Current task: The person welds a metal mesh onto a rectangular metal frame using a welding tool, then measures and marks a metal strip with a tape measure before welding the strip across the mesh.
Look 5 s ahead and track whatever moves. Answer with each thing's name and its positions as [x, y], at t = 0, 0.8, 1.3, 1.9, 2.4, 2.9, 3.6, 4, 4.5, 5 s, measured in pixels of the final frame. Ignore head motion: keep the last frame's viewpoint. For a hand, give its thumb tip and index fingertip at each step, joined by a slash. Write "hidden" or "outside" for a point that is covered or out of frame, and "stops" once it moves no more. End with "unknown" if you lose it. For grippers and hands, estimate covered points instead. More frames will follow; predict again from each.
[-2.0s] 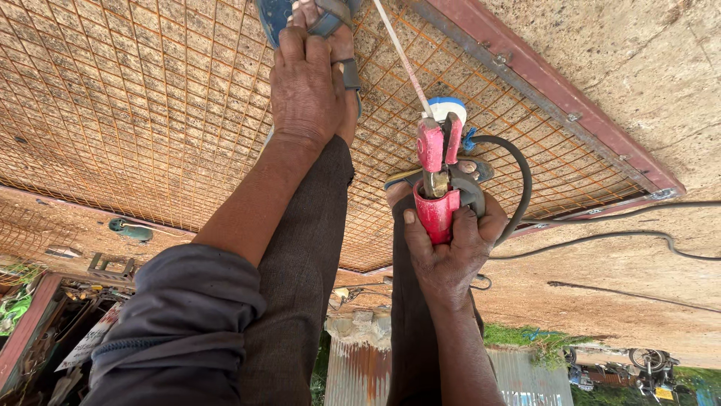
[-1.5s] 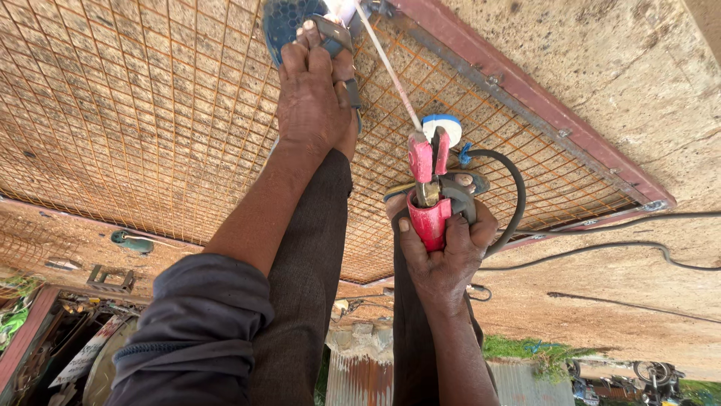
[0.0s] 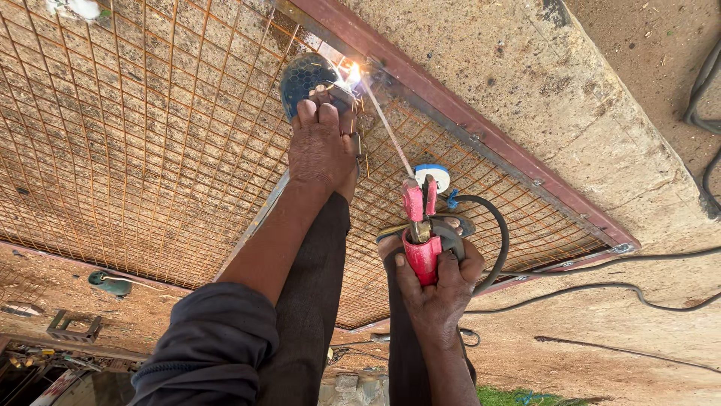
red welding electrode holder with rod: [420, 231] [421, 229] [468, 234] [511, 239] [513, 276] [499, 327] outside outside outside outside
white and blue tape measure: [433, 177] [433, 177] [433, 177] [433, 177] [433, 177] [351, 281] [271, 382] outside [322, 395] [342, 392]
long silver metal strip: [259, 218] [260, 218] [269, 207] [278, 228] [303, 174] [219, 320] stops
left hand: [347, 139]/[325, 106] [348, 142]/[326, 104] [348, 145]/[319, 91] [312, 166]/[300, 147] [322, 195]/[303, 173] unknown
right hand: [400, 259]/[432, 241] [400, 257]/[432, 244] [429, 255]/[464, 247] [467, 270]/[502, 262] [471, 295]/[493, 295] [476, 321]/[488, 318] [478, 396]/[504, 391] outside outside outside/[2, 399]

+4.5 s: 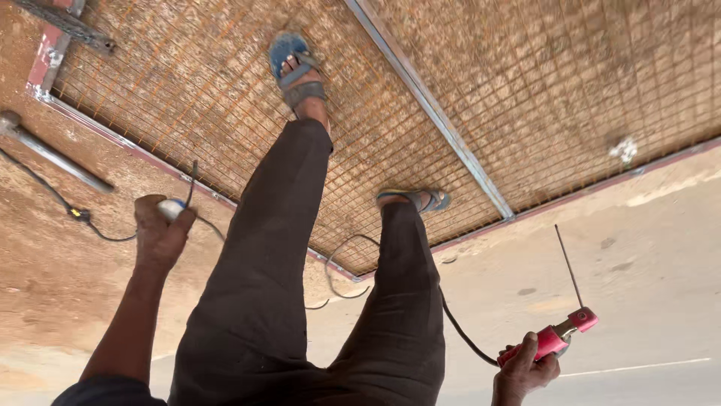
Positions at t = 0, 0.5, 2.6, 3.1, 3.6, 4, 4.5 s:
red welding electrode holder with rod: [557, 335] outside hidden outside stops
white and blue tape measure: [171, 209] [207, 233] outside outside outside outside outside
left hand: [195, 213]/[163, 200] [228, 229]/[205, 224] outside outside outside outside [153, 136]/[159, 135]
right hand: [535, 333]/[533, 347] [634, 24]/outside unknown

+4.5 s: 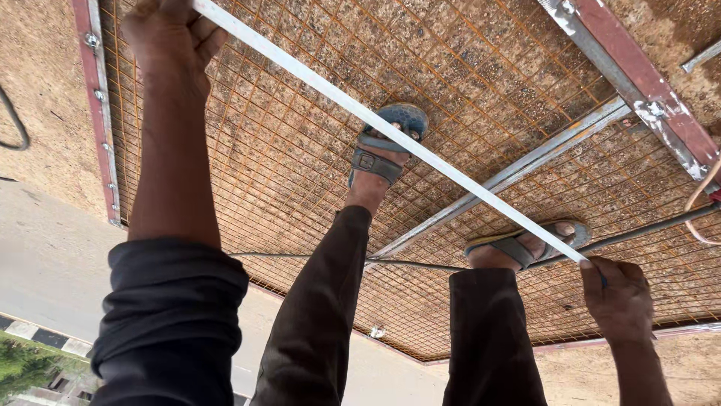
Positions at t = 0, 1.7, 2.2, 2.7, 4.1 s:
white and blue tape measure: [599, 276] [562, 159] hidden hidden hidden
long silver metal strip: [490, 187] [490, 187] [516, 220] hidden [582, 158]
left hand: outside [351, 6]/[346, 14] [531, 142]/[516, 135] [545, 147]/[525, 130] [540, 156]/[528, 137]

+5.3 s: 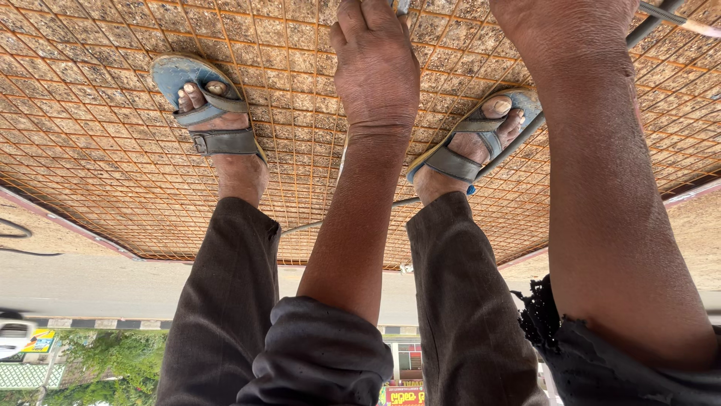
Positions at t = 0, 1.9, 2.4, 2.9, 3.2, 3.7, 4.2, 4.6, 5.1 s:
red welding electrode holder with rod: hidden hidden outside outside outside [552, 218] [504, 198] [496, 185] [507, 195]
long silver metal strip: [401, 7] [357, 179] [355, 152] [354, 148] [364, 111] [390, 50] [394, 34] [393, 32] [395, 27]
left hand: [404, 14]/outside [360, 19]/outside [351, 7]/outside outside/[350, 7] outside outside outside outside outside
right hand: [459, 24]/[476, 19] [692, 16]/outside outside/[698, 243] outside [669, 365]/outside [469, 261]/[595, 244] [452, 245]/[576, 215] [449, 232]/[560, 200] [454, 237]/[573, 205]

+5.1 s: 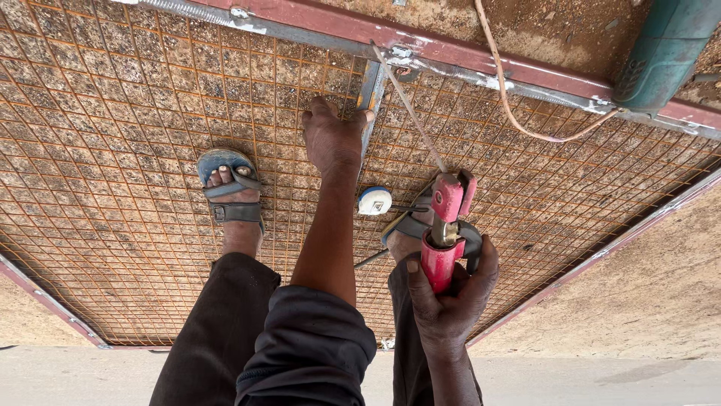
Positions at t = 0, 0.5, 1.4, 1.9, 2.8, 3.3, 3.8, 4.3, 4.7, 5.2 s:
red welding electrode holder with rod: [444, 232] [439, 226] [442, 224] [440, 221] [443, 218] stops

